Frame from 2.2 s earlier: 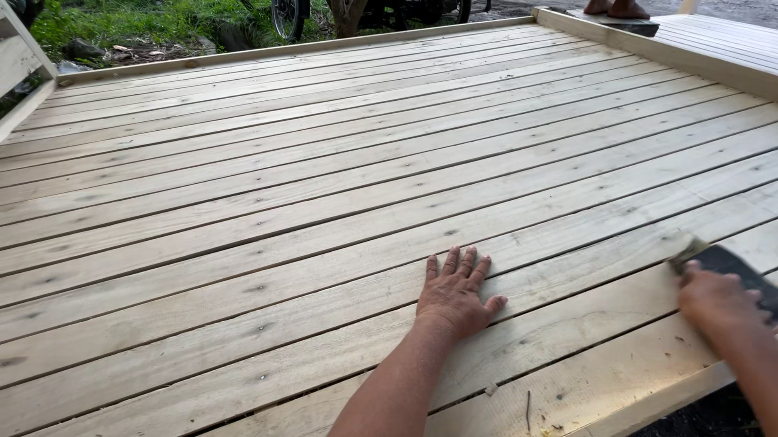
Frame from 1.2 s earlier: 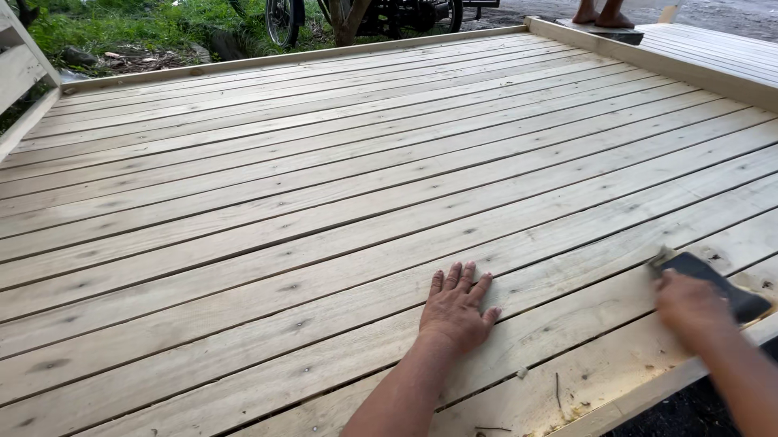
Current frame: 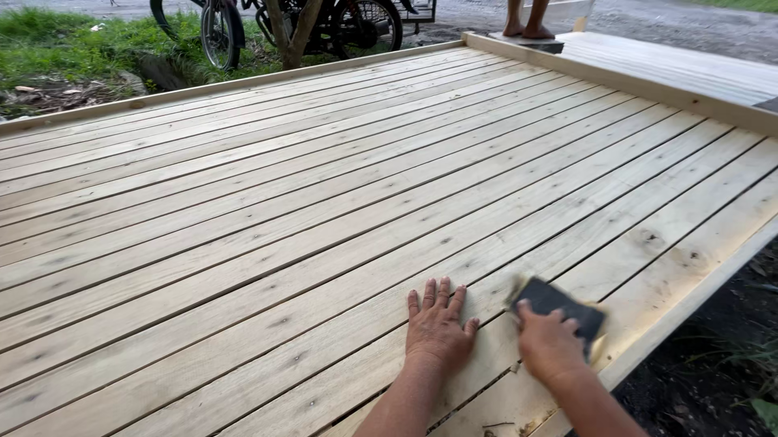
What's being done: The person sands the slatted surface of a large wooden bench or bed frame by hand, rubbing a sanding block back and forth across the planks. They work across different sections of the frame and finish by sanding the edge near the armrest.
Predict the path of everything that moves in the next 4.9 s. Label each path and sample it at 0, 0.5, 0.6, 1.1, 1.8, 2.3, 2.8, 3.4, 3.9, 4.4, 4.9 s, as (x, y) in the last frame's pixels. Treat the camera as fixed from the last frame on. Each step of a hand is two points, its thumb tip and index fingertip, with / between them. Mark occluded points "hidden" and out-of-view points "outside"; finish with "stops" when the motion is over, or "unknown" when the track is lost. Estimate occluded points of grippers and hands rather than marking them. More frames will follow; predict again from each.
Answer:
folded black sandpaper: (559, 313) (665, 316) (659, 334) (637, 329) (607, 356) (599, 346) (591, 339) (588, 330) (579, 309) (515, 304) (396, 300)
left hand: (476, 318)/(460, 283) (473, 315)/(460, 280) (474, 315)/(459, 280) (514, 347)/(494, 304) (468, 358)/(455, 339) (440, 353)/(430, 314) (436, 349)/(426, 312) (434, 352)/(426, 315) (412, 359)/(405, 322) (363, 374)/(356, 336) (320, 386)/(293, 350)
right hand: (533, 314)/(529, 295) (609, 305)/(621, 298) (594, 319)/(609, 324) (587, 310)/(604, 309) (541, 347)/(559, 356) (539, 337)/(557, 340) (538, 331)/(548, 345) (542, 328)/(549, 336) (544, 309)/(547, 320) (495, 313)/(494, 309) (382, 327)/(361, 311)

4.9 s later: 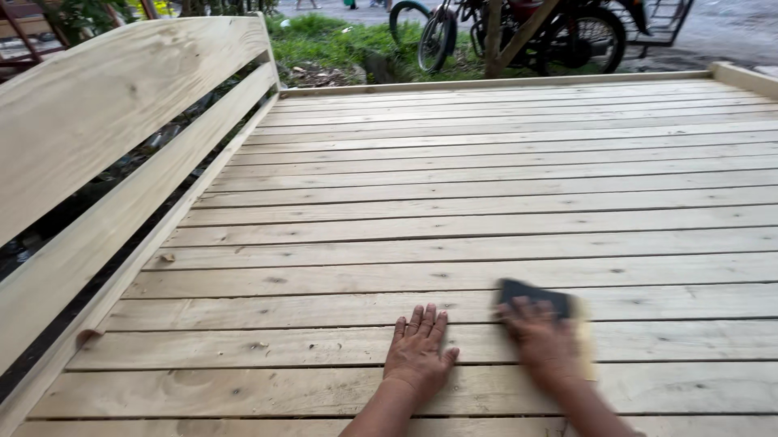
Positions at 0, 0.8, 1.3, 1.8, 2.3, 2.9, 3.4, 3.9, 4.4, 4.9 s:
folded black sandpaper: (543, 313) (602, 290) (614, 282) (460, 266) (383, 276) (339, 287) (342, 290) (342, 289) (339, 284) (305, 301)
left hand: (456, 347)/(441, 311) (439, 341)/(414, 308) (433, 335)/(401, 306) (409, 333)/(387, 297) (339, 320)/(329, 287) (272, 302)/(268, 275) (237, 262)/(230, 244) (225, 283)/(192, 270) (204, 316)/(174, 297) (181, 310)/(190, 303)
right hand: (520, 332)/(504, 309) (549, 278)/(557, 261) (581, 277)/(583, 266) (433, 266)/(433, 246) (355, 287)/(351, 268) (310, 301)/(312, 284) (306, 298)/(313, 278) (305, 293)/(313, 276) (305, 292)/(309, 274) (299, 326)/(286, 294)

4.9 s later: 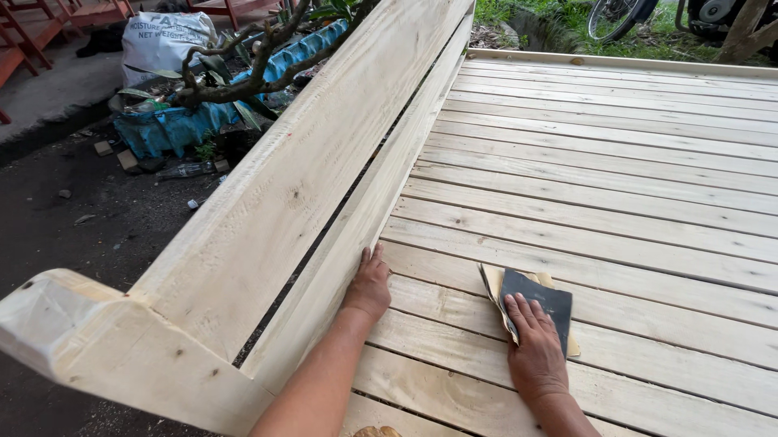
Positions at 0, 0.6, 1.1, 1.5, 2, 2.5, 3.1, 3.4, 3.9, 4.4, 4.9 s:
folded black sandpaper: (531, 308) (538, 307) (504, 326) (435, 326) (403, 321) (396, 327) (398, 317) (422, 305) (663, 358) outside outside
flat brown dry leaf: (377, 432) (377, 432) (377, 432) (377, 432) (377, 432) outside (383, 405) (409, 366) outside outside outside
left hand: (381, 277)/(387, 271) (378, 290)/(380, 287) (371, 301)/(370, 300) (383, 375)/(383, 362) (393, 406)/(387, 397) (416, 420)/(408, 399) (422, 392)/(410, 392) (450, 362)/(450, 355) outside/(693, 433) outside outside
right hand: (518, 332)/(509, 294) (519, 330)/(512, 290) (494, 360)/(478, 319) (425, 348)/(410, 319) (396, 339)/(384, 315) (396, 347)/(390, 326) (408, 336)/(408, 327) (436, 325)/(428, 303) (685, 397)/(674, 357) outside outside

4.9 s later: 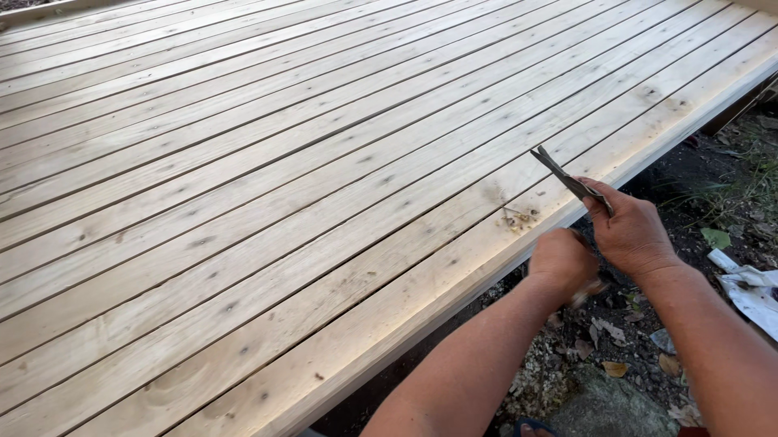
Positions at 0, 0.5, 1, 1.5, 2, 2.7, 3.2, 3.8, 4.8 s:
folded black sandpaper: (571, 181) (543, 177) (550, 176) (592, 173) (575, 161) (446, 216) (360, 230) (238, 244) (46, 305)
left hand: (590, 255)/(590, 251) (508, 225)/(508, 214) (500, 209)/(506, 209) (522, 240)/(528, 211) (507, 210)/(507, 203) (418, 242)/(406, 192) (332, 208)/(329, 196) (252, 246)/(246, 220) (107, 275)/(86, 260)
right hand: (583, 198)/(579, 178) (554, 193)/(549, 172) (562, 190)/(555, 171) (603, 191)/(598, 172) (583, 177)/(582, 159) (427, 233)/(412, 211) (377, 214)/(364, 212) (337, 234)/(334, 216) (272, 252)/(277, 220)

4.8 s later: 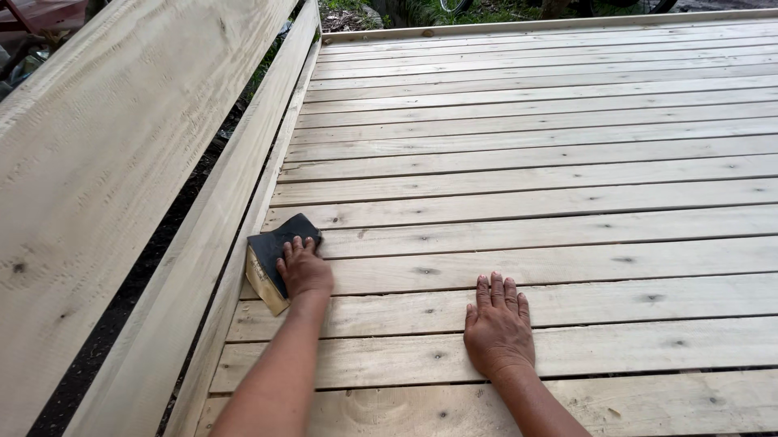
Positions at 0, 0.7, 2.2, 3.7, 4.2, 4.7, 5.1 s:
folded black sandpaper: (282, 255) (326, 242) (337, 231) (293, 256) (396, 245) (354, 243) (276, 264)
left hand: (325, 251)/(317, 232) (363, 237)/(362, 224) (366, 236)/(363, 223) (320, 265)/(322, 251) (411, 255)/(419, 242) (376, 248)/(383, 239) (302, 259)/(294, 246)
right hand: (470, 303)/(485, 273) (458, 298)/(469, 268) (462, 294)/(469, 268) (413, 294)/(420, 268) (416, 295)/(424, 265) (418, 289)/(424, 265) (418, 287)/(425, 264)

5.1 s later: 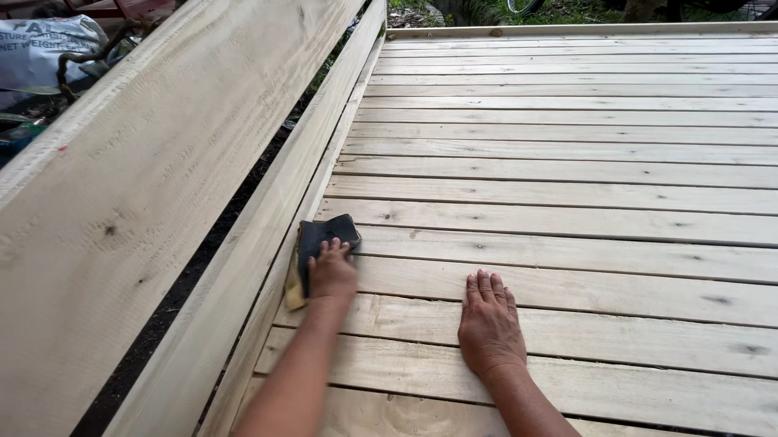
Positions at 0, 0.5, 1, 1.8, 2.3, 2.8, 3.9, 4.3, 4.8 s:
folded black sandpaper: (322, 254) (312, 267) (306, 285) (457, 263) (326, 256) (354, 240) (447, 280) (370, 262) (379, 261)
left hand: (348, 252)/(341, 238) (338, 271)/(338, 257) (342, 283)/(342, 271) (486, 274)/(488, 260) (361, 248)/(357, 239) (379, 247)/(382, 233) (460, 304)/(475, 285) (385, 291)/(394, 286) (371, 283)/(397, 290)
right hand: (466, 296)/(475, 273) (467, 295)/(475, 271) (558, 314)/(565, 288) (550, 322)/(555, 296) stops

